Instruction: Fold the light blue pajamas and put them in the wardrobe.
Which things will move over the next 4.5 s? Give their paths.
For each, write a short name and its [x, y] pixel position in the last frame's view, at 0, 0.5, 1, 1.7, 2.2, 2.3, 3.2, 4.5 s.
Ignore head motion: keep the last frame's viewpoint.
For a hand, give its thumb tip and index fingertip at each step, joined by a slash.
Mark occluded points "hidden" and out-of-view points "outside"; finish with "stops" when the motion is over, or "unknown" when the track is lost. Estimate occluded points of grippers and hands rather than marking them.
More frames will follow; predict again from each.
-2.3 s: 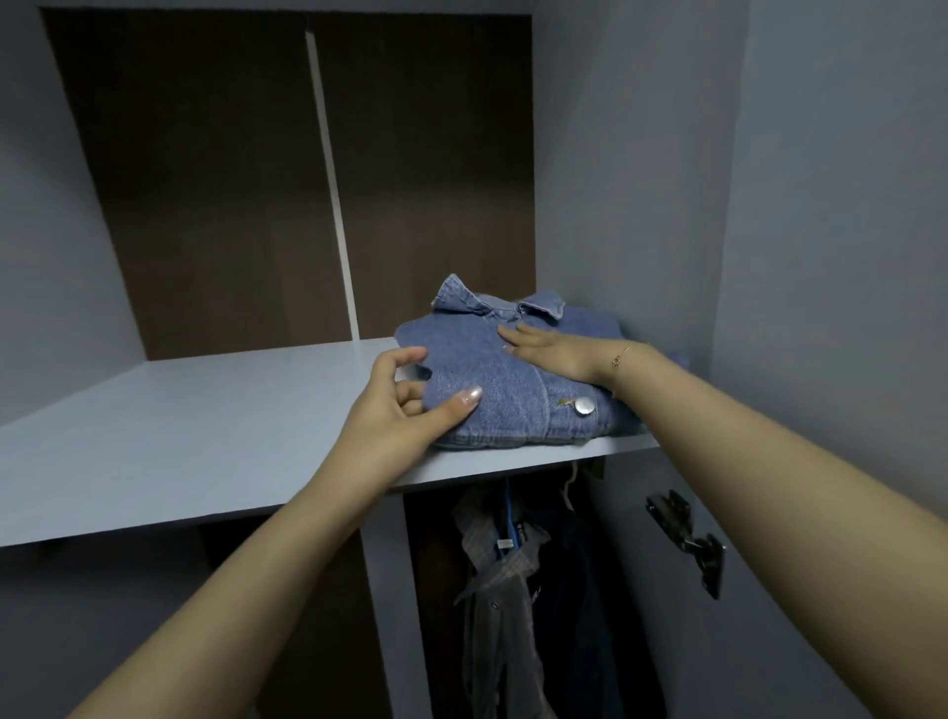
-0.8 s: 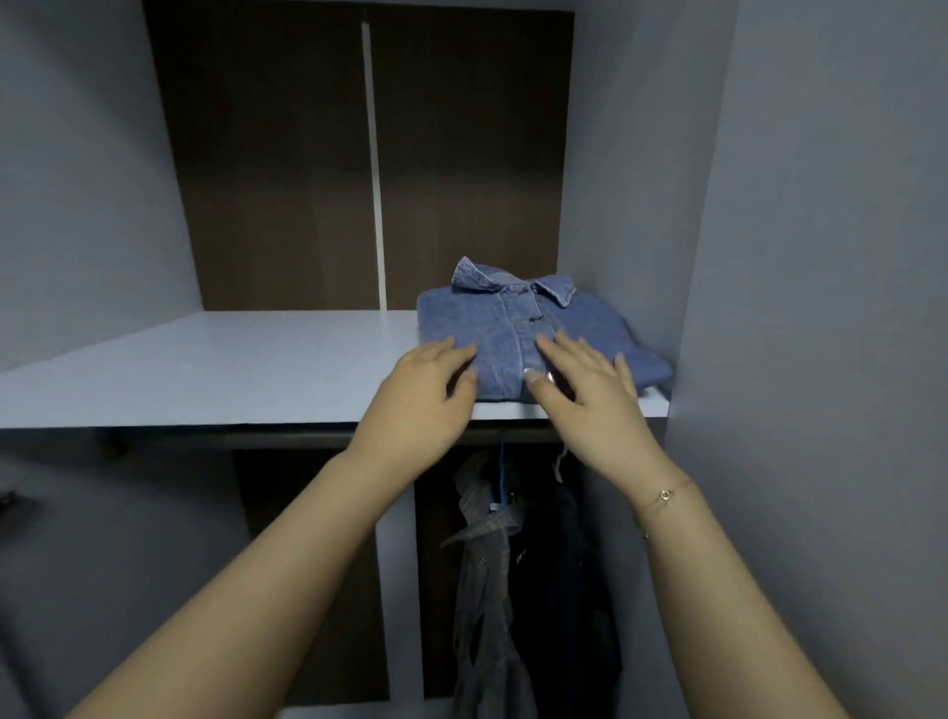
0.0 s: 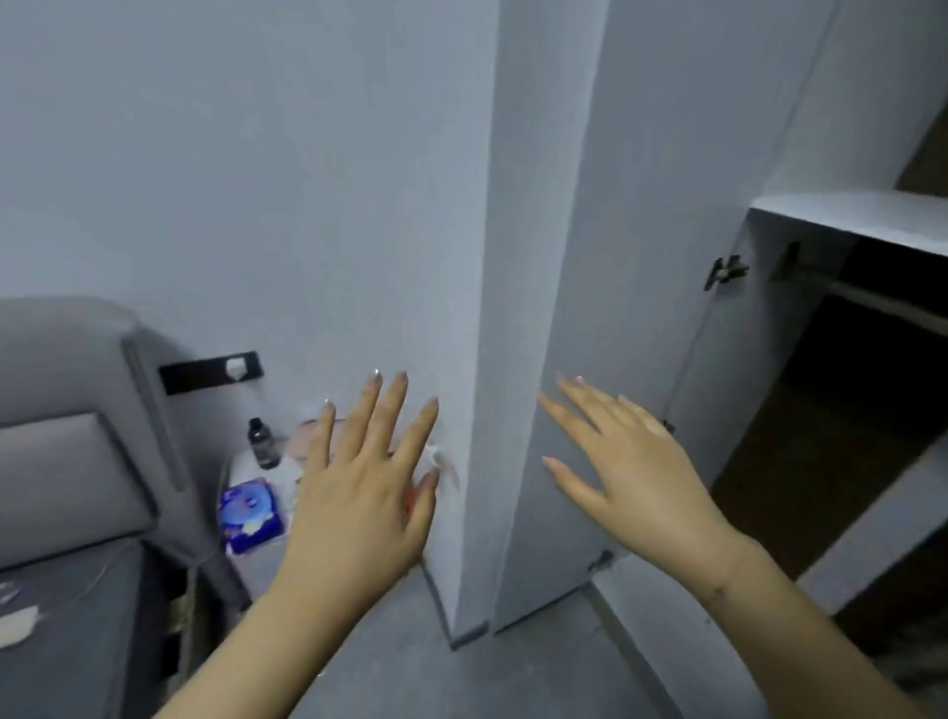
left hand: [426, 473]/[421, 415] outside outside outside outside outside outside outside
right hand: [543, 454]/[539, 386] outside outside outside outside outside outside outside

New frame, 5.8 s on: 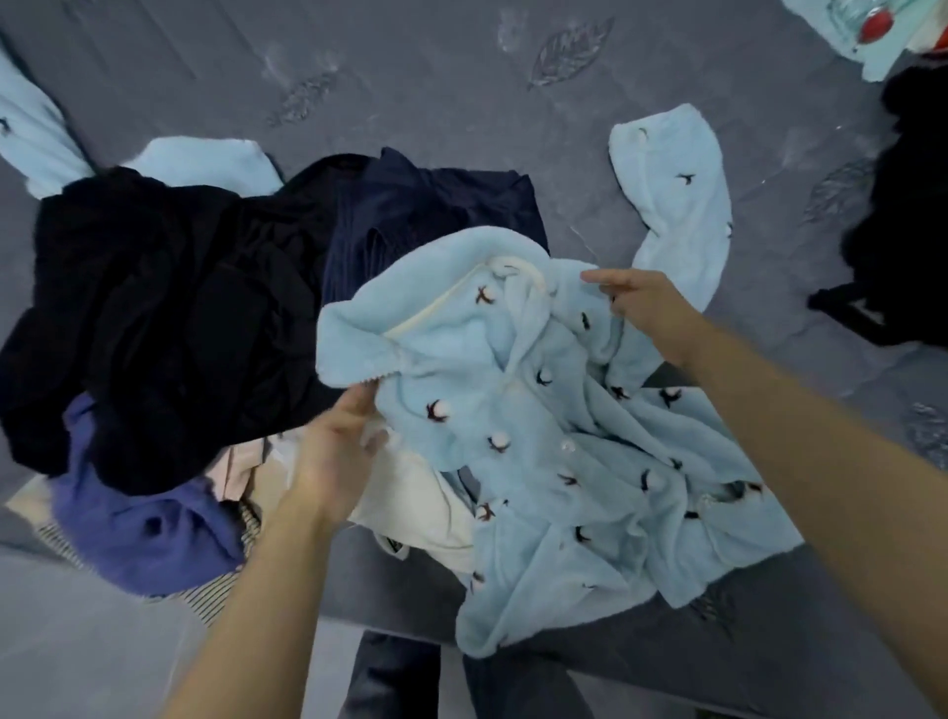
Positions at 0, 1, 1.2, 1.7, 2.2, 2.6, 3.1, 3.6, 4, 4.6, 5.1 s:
light blue fleece pajama top: [548, 430] [634, 394] [852, 406] hidden hidden hidden hidden hidden hidden hidden hidden
left hand: [370, 413]/[386, 373] [433, 97]/[474, 76] unknown
right hand: [611, 304]/[586, 280] outside unknown

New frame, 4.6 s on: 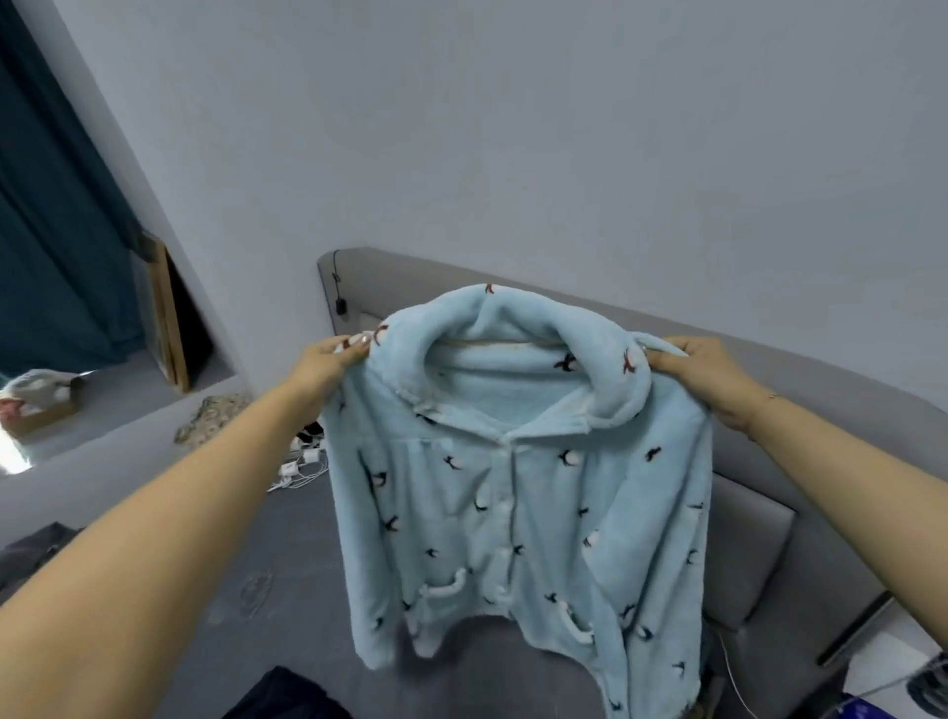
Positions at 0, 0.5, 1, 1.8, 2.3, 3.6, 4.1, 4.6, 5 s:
light blue fleece pajama top: [518, 489] [551, 447] outside outside outside outside outside outside outside
left hand: [368, 344]/[373, 344] [398, 336]/[401, 339] outside outside outside outside outside outside outside
right hand: [634, 353]/[633, 367] [648, 356]/[664, 384] outside outside outside outside [523, 705]/[517, 697] [460, 661]/[459, 669] outside

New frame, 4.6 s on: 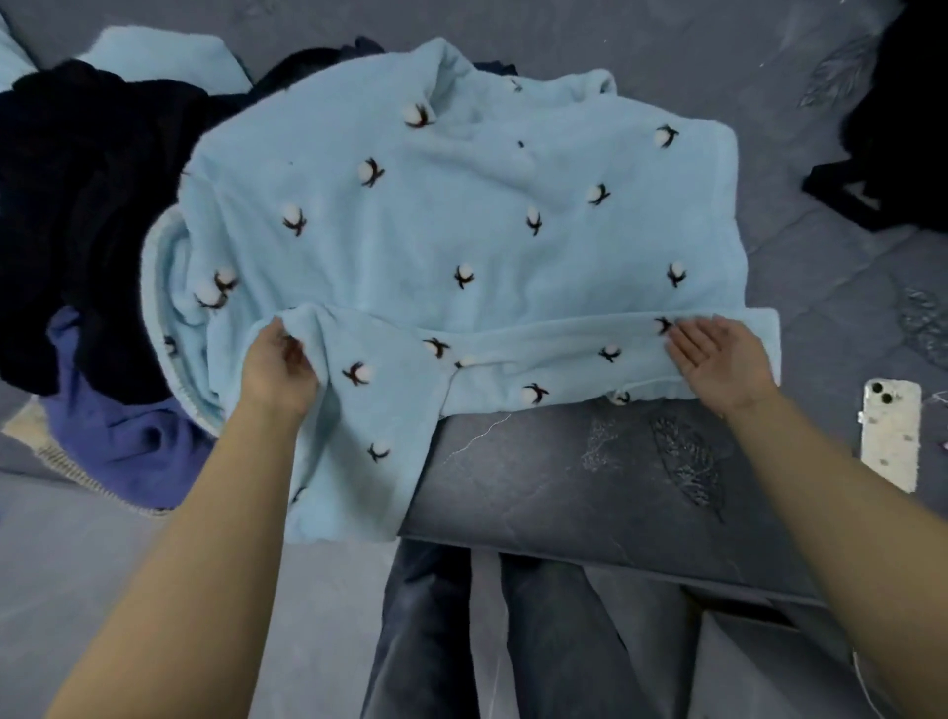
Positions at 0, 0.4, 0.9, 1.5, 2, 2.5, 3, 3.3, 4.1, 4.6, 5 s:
light blue fleece pajama top: [452, 259] [452, 256] [452, 256] [451, 273] [411, 277] [427, 249] [445, 251] [448, 247] [459, 251] [456, 249] [453, 305]
left hand: [289, 318]/[308, 311] [459, 369]/[440, 314] [503, 371]/[506, 329] [314, 452]/[301, 439] [315, 408]/[335, 401] [329, 351]/[353, 341] [337, 306]/[359, 312] [335, 261]/[360, 275] [372, 345]/[368, 344] [319, 352]/[339, 351] [298, 404]/[292, 394]
right hand: [705, 320]/[687, 320] [647, 424]/[642, 398] [659, 347]/[676, 303] [444, 460]/[451, 458] [444, 395]/[445, 420] [481, 293]/[467, 305] [446, 383]/[436, 391] [577, 356]/[580, 346] [693, 366]/[689, 363] [665, 347]/[657, 353] [662, 464]/[654, 463]

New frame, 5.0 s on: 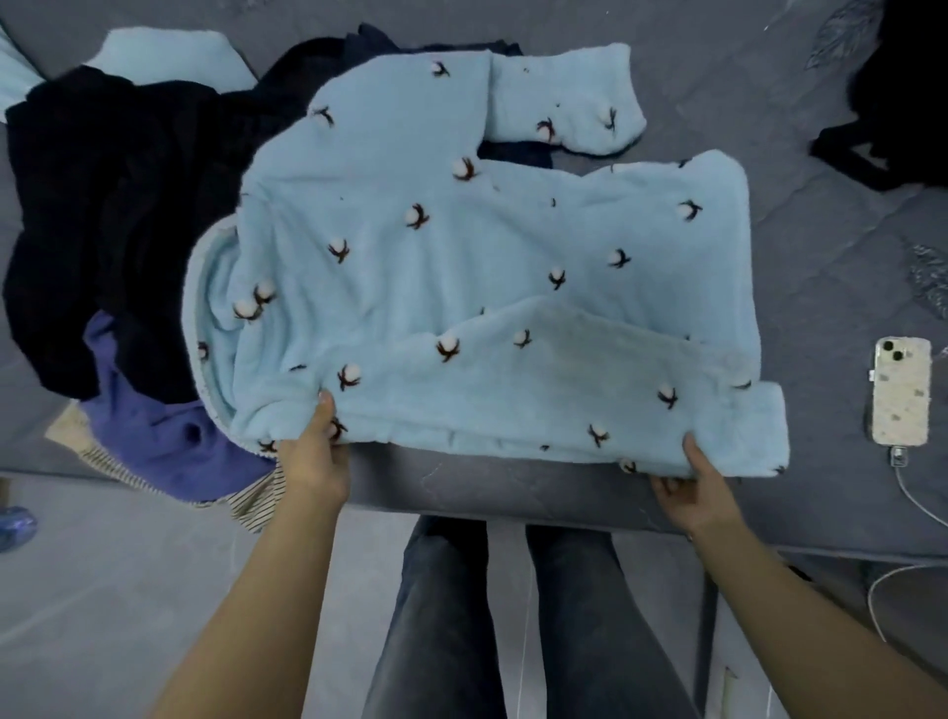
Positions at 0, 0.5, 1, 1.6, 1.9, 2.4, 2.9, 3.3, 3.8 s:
light blue fleece pajama top: [474, 289] [472, 291] [475, 289] [474, 276] [467, 276] [466, 282] [466, 282] [474, 282] [469, 333]
left hand: [331, 394]/[322, 384] [410, 385]/[402, 365] [399, 377]/[381, 362] [409, 388]/[414, 323] [461, 410]/[474, 339] [497, 409]/[492, 363] [533, 220]/[522, 164] [488, 187]/[482, 174] [495, 288]/[499, 285]
right hand: [682, 430]/[673, 430] [652, 401]/[668, 389] [657, 426]/[673, 392] [687, 343]/[702, 324] [704, 366]/[748, 381] [723, 391]/[749, 373] [658, 221]/[652, 173] [727, 195]/[740, 194] [796, 347]/[787, 333]

